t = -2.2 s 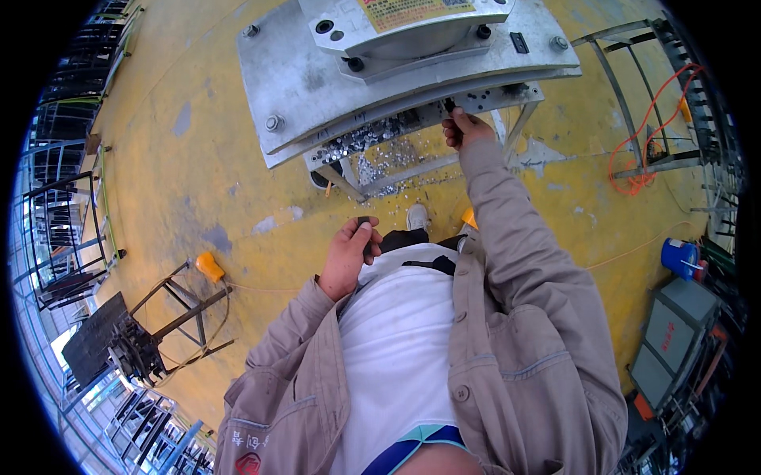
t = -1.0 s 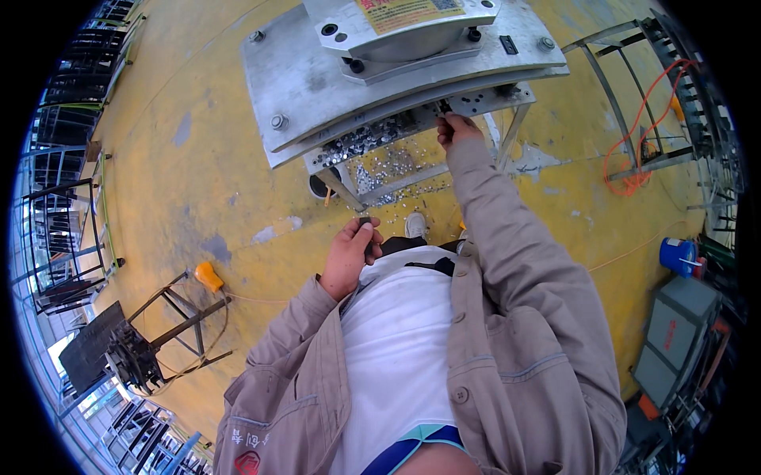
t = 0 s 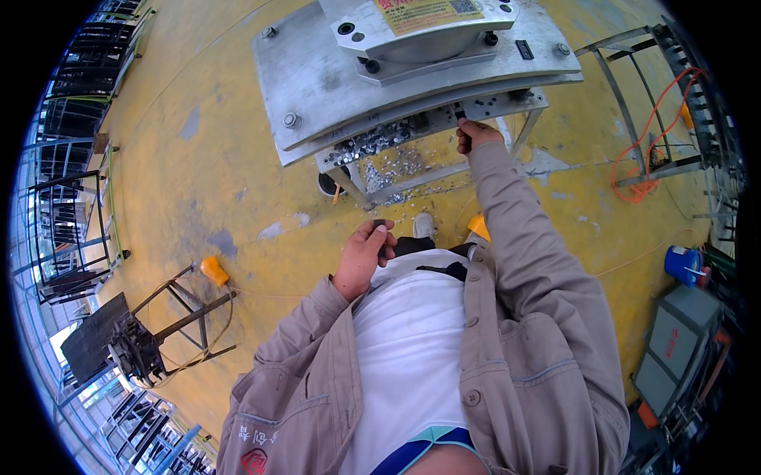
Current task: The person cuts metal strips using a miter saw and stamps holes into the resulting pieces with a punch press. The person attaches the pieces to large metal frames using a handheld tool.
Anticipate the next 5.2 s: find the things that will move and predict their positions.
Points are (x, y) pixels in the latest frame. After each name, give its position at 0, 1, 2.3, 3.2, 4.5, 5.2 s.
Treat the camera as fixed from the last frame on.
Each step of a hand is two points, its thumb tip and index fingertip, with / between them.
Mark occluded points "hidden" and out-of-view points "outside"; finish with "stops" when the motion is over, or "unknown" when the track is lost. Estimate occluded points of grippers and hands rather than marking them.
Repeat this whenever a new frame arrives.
small black metal piece: (460, 115) (531, 48) stops
small black metal strip: (379, 226) (387, 223) (399, 197) (459, 114) (477, 125) (461, 121)
small black metal strip: hidden hidden (390, 233) (396, 221) stops
left hand: (382, 227)/(391, 227) (388, 225)/(397, 224) (396, 200)/(399, 202) (393, 213)/(402, 210) stops
right hand: (458, 119)/(459, 124) (458, 148)/(460, 141) (442, 174)/(445, 168) (461, 116)/(463, 122) (478, 124)/(483, 127) (460, 134)/(457, 128)

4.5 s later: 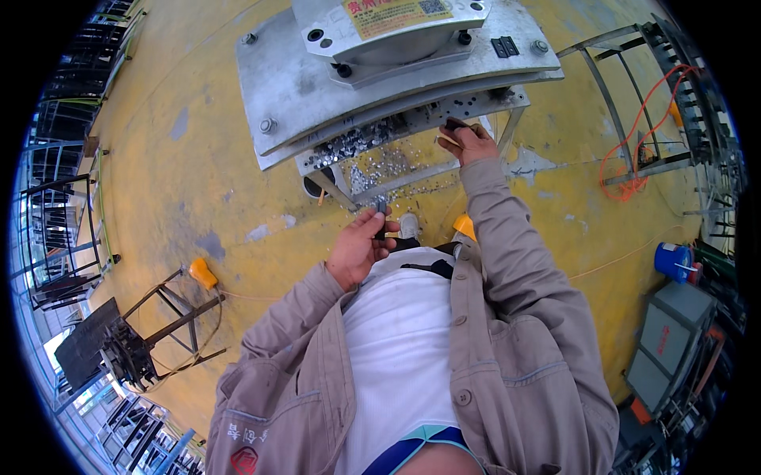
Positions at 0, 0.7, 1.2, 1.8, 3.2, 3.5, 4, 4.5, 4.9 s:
small black metal strip: (458, 125) (442, 121) (439, 113) (440, 115) (517, 259) (518, 258) (503, 213) (454, 177) (440, 118)
small black metal strip: (380, 217) (377, 218) (375, 219) (373, 220) (436, 112) (437, 114) (446, 134) (442, 171) (444, 146)
right hand: (459, 124)/(464, 127) (440, 134)/(437, 128) (440, 122)/(446, 125) (437, 117)/(439, 120) (516, 263)/(512, 267) (516, 262)/(513, 265) (505, 221)/(506, 208) (444, 175)/(447, 178) (441, 127)/(438, 143)

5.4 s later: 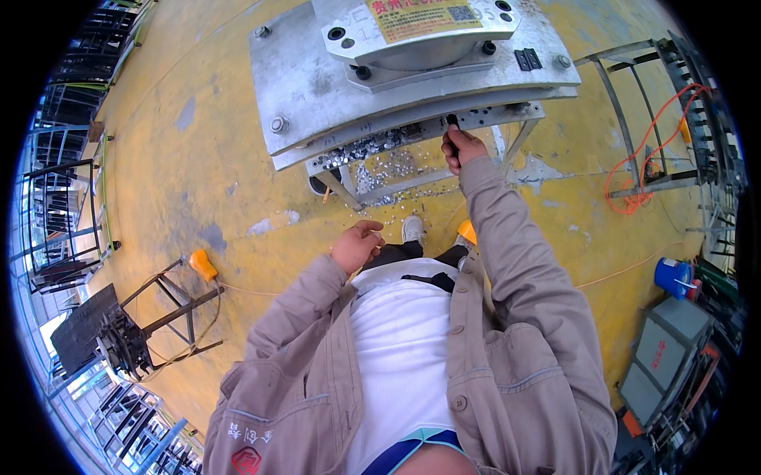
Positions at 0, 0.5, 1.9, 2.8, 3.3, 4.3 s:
small black metal strip: (453, 123) (457, 159) (656, 120) hidden hidden hidden
small black metal strip: (453, 148) (461, 195) (660, 137) hidden hidden hidden
left hand: (376, 236)/(380, 229) (426, 206)/(432, 192) (639, 110)/(642, 112) unknown
right hand: (451, 124)/(447, 140) (458, 166)/(448, 174) (663, 122)/(656, 118) unknown

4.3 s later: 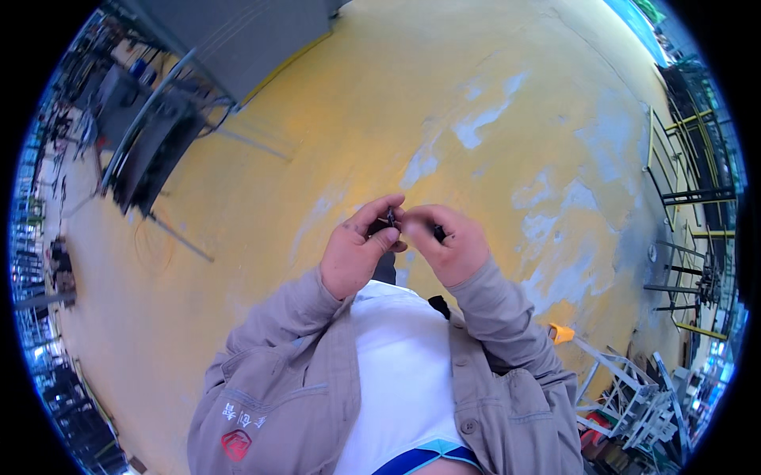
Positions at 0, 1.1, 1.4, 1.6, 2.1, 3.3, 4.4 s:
small black metal strip: (438, 233) outside outside outside outside outside outside
small black metal strip: (383, 223) outside outside outside outside hidden hidden
left hand: (395, 230)/(400, 200) outside outside outside outside outside outside
right hand: (410, 227)/(409, 215) outside outside outside outside outside outside

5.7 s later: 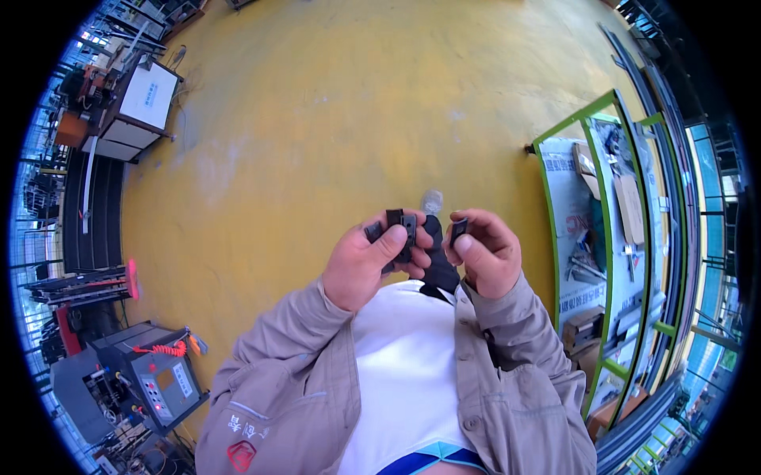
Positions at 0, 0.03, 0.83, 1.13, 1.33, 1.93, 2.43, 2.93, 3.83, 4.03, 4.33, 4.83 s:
small black metal piece: (375, 232) (378, 197) outside outside outside outside outside hidden hidden hidden hidden hidden
small black metal strip: (459, 233) (464, 194) outside outside outside outside outside outside outside outside outside outside
small black metal strip: (397, 226) (398, 190) outside outside outside outside outside outside outside outside outside outside
small black metal piece: (409, 229) (409, 195) outside outside outside outside outside hidden hidden hidden hidden hidden
left hand: (395, 229)/(415, 222) (397, 195)/(415, 191) outside outside outside outside outside outside outside outside outside outside
right hand: (458, 242)/(451, 221) (461, 206)/(453, 187) outside outside outside outside outside outside outside outside outside outside

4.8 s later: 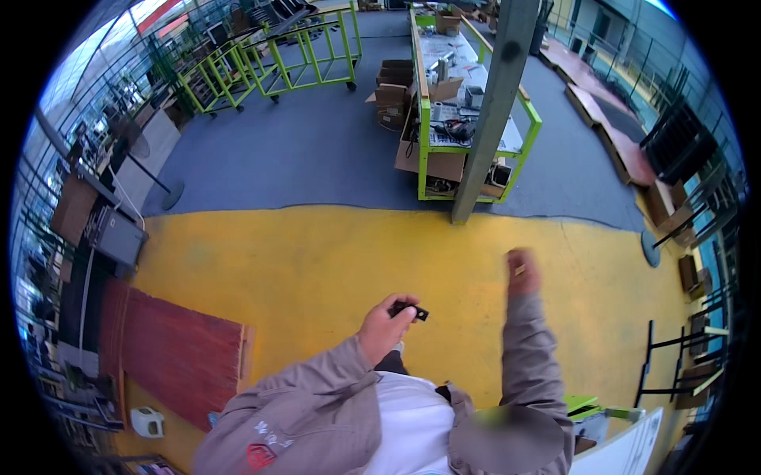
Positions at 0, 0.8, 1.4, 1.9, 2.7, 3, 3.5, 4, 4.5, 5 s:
small black metal strip: (417, 313) (587, 168) (592, 110) (561, 61) (516, 30) (499, 18) (469, 6) (446, 5) (439, 8) (428, 14)
small black metal strip: (398, 309) hidden hidden hidden (512, 30) (494, 16) (467, 6) (444, 5) (424, 16) (424, 16)
left hand: (413, 311)/(415, 304) (593, 172)/(592, 173) (596, 110)/(595, 113) (565, 61)/(564, 63) (514, 28)/(515, 31) (494, 16)/(496, 18) (466, 6)/(469, 6) (444, 5)/(445, 5) (427, 16)/(427, 17) (423, 16)/(425, 17)
right hand: (509, 263)/(510, 260) (598, 175)/(595, 173) (597, 115)/(596, 118) (567, 65)/(566, 67) (518, 30)/(517, 31) (500, 17)/(500, 19) (471, 6)/(471, 6) (448, 3)/(448, 5) (439, 7)/(439, 9) (428, 13)/(428, 15)

